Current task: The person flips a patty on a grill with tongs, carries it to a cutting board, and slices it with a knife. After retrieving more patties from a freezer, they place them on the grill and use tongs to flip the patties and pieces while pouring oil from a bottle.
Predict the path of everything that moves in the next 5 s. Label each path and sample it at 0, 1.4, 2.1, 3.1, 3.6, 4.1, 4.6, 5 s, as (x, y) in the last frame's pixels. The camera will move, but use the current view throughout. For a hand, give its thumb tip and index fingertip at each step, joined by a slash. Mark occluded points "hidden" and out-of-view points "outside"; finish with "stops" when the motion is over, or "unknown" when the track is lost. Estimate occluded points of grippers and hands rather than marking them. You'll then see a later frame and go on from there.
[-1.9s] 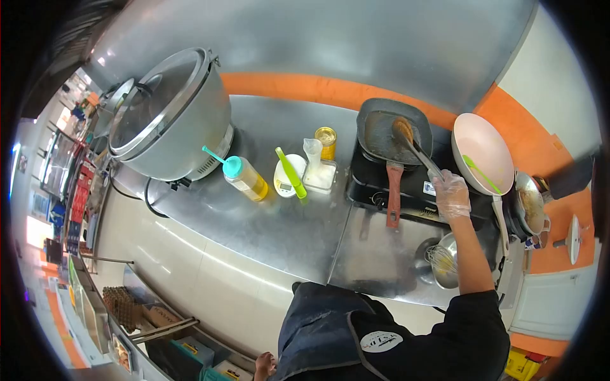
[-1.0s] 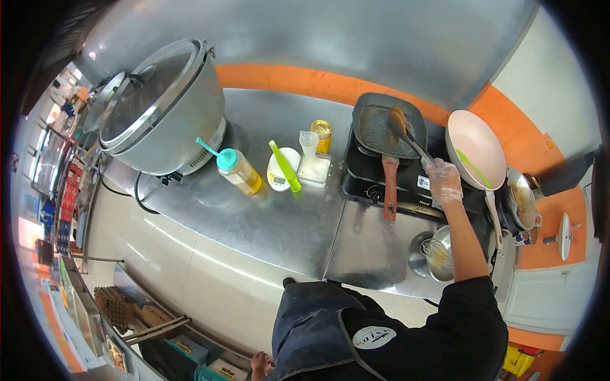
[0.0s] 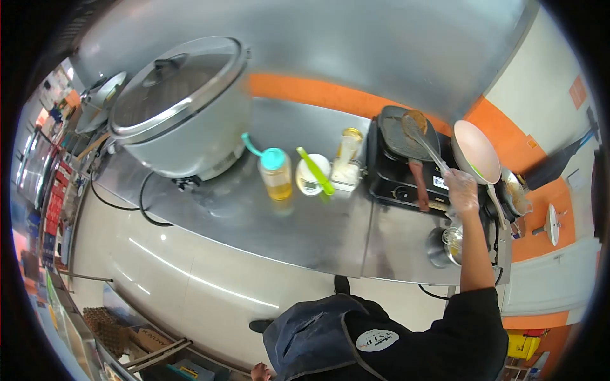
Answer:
metal tongs: (429, 150) hidden (53, 171) (65, 126) (60, 128) (59, 133) stops
brown patty: (417, 122) hidden (59, 170) (69, 130) (63, 134) (62, 139) stops

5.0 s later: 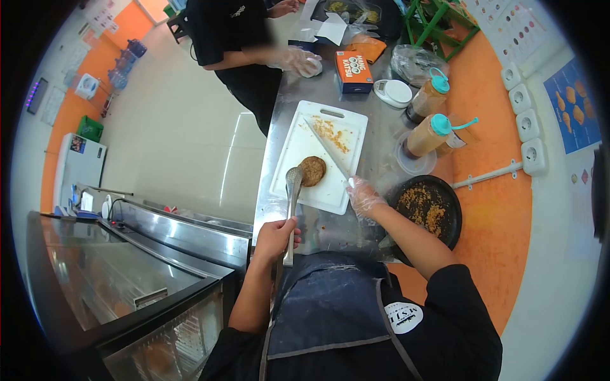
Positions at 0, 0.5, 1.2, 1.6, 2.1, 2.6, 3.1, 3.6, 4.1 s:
metal tongs: (291, 212) (291, 210) (291, 218) (295, 214) (291, 213) (279, 219) (286, 218) (293, 216) (292, 214)
white-handled knife: (336, 159) (338, 158) (331, 166) (326, 169) (306, 174) (299, 177) (302, 174) (305, 173) (313, 164)
left hand: (295, 214)/(297, 225) (295, 211)/(298, 223) (295, 218)/(300, 230) (298, 215)/(303, 230) (294, 214)/(298, 231) (283, 221)/(291, 234) (288, 218)/(297, 232) (296, 216)/(303, 229) (296, 216)/(302, 228)
right hand: (346, 185)/(350, 181) (353, 176)/(357, 175) (347, 186)/(349, 186) (342, 193)/(349, 192) (322, 195)/(333, 195) (318, 200)/(330, 198) (319, 200)/(328, 201) (321, 194)/(332, 194) (333, 182)/(343, 180)

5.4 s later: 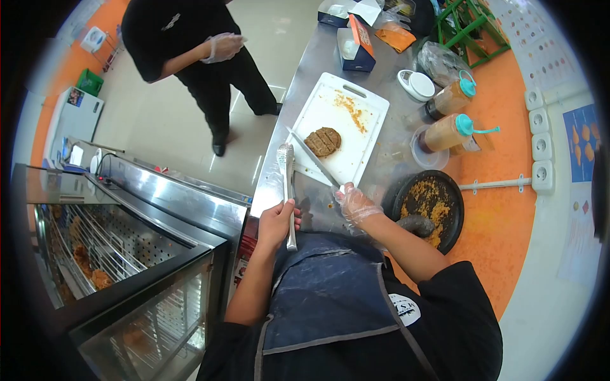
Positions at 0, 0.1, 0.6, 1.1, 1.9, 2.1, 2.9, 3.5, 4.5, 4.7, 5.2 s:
metal tongs: (289, 193) (291, 195) (300, 192) stops
white-handled knife: (319, 165) (319, 164) (353, 147) (339, 172) (340, 175) (340, 174) (349, 176) stops
left hand: (292, 198)/(299, 208) (295, 199)/(301, 210) (302, 198)/(307, 211) stops
right hand: (339, 189)/(347, 190) (340, 188)/(348, 189) (366, 176)/(373, 179) (360, 202)/(367, 205) (362, 206)/(368, 209) (362, 206)/(368, 210) (368, 205)/(373, 209) (369, 208)/(373, 210) stops

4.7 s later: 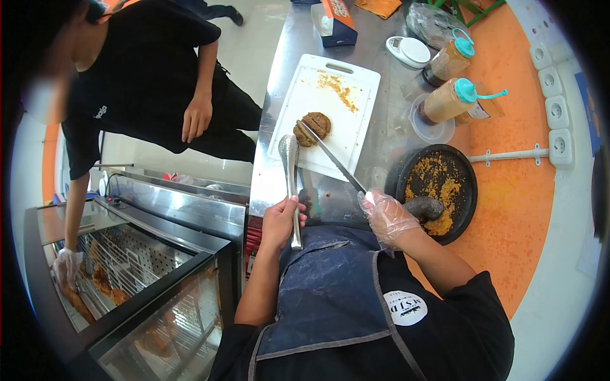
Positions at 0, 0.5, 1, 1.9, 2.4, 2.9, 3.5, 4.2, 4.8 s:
metal tongs: (293, 189) (293, 188) (290, 188) (288, 187) (288, 188) (282, 177) (280, 176) (269, 172) (276, 152)
white-handled knife: (340, 167) (340, 164) (352, 160) (354, 177) (354, 174) (364, 144) (340, 137) (361, 149) (358, 149)
left hand: (295, 194)/(303, 206) (295, 194)/(303, 206) (293, 200)/(300, 209) (290, 198)/(297, 211) (290, 202)/(297, 210) (281, 193)/(285, 201) (276, 193)/(270, 188) (267, 177)/(270, 187) (270, 156)/(270, 167)
right hand: (367, 198)/(372, 198) (367, 197)/(373, 199) (384, 190)/(386, 188) (390, 201)/(390, 192) (389, 198)/(388, 188) (389, 170)/(392, 168) (369, 174)/(374, 166) (383, 177)/(384, 181) (378, 174)/(379, 178)

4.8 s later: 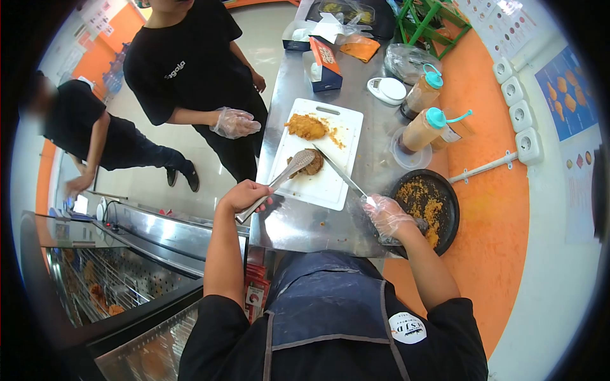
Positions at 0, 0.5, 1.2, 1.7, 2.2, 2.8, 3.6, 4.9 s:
metal tongs: (275, 184) (285, 183) (276, 301) outside outside outside outside outside
brown patty: (308, 162) (311, 162) (285, 265) outside outside outside outside outside
white-handled knife: (347, 179) (355, 179) (340, 157) (336, 214) hidden hidden hidden hidden
left hand: (271, 187)/(271, 197) (282, 187)/(280, 195) (278, 317)/(282, 323) outside outside outside outside outside
right hand: (366, 200)/(367, 204) (369, 207)/(370, 209) (336, 207)/(338, 192) (313, 312)/(312, 305) (313, 322)/(313, 315) (168, 361)/(168, 358) outside outside

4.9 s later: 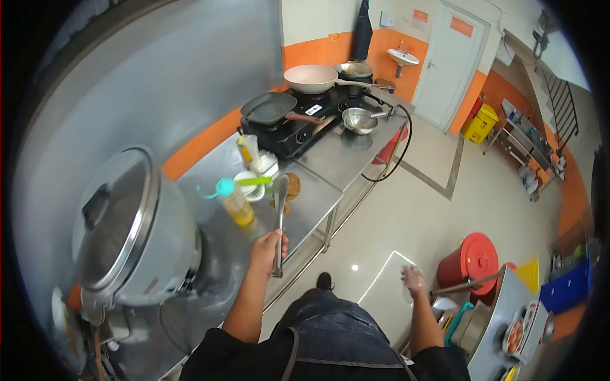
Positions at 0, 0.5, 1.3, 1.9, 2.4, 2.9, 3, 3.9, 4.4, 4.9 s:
metal tongs: (280, 222) (275, 129) (299, 141) (300, 163) (300, 164) (295, 159) (291, 149) (274, 107) (274, 105) (278, 101)
brown patty: (288, 188) (274, 106) (284, 117) (279, 137) (279, 137) (275, 133) (275, 124) (281, 101) (281, 101) (288, 96)
left hand: (279, 227)/(284, 234) (276, 131)/(281, 136) (301, 142)/(309, 145) (302, 165)/(312, 169) (303, 165)/(311, 167) (300, 160)/(306, 162) (296, 150)/(304, 154) (275, 103)/(275, 110) (273, 98)/(274, 106) (278, 93)/(278, 103)
right hand: (406, 263)/(402, 267) (316, 148)/(315, 154) (299, 151)/(296, 151) (298, 142)/(296, 142) (296, 139)/(297, 143) (301, 145)/(301, 146) (302, 138)/(304, 141) (338, 150)/(336, 151) (354, 152)/(355, 158) (355, 149)/(356, 155)

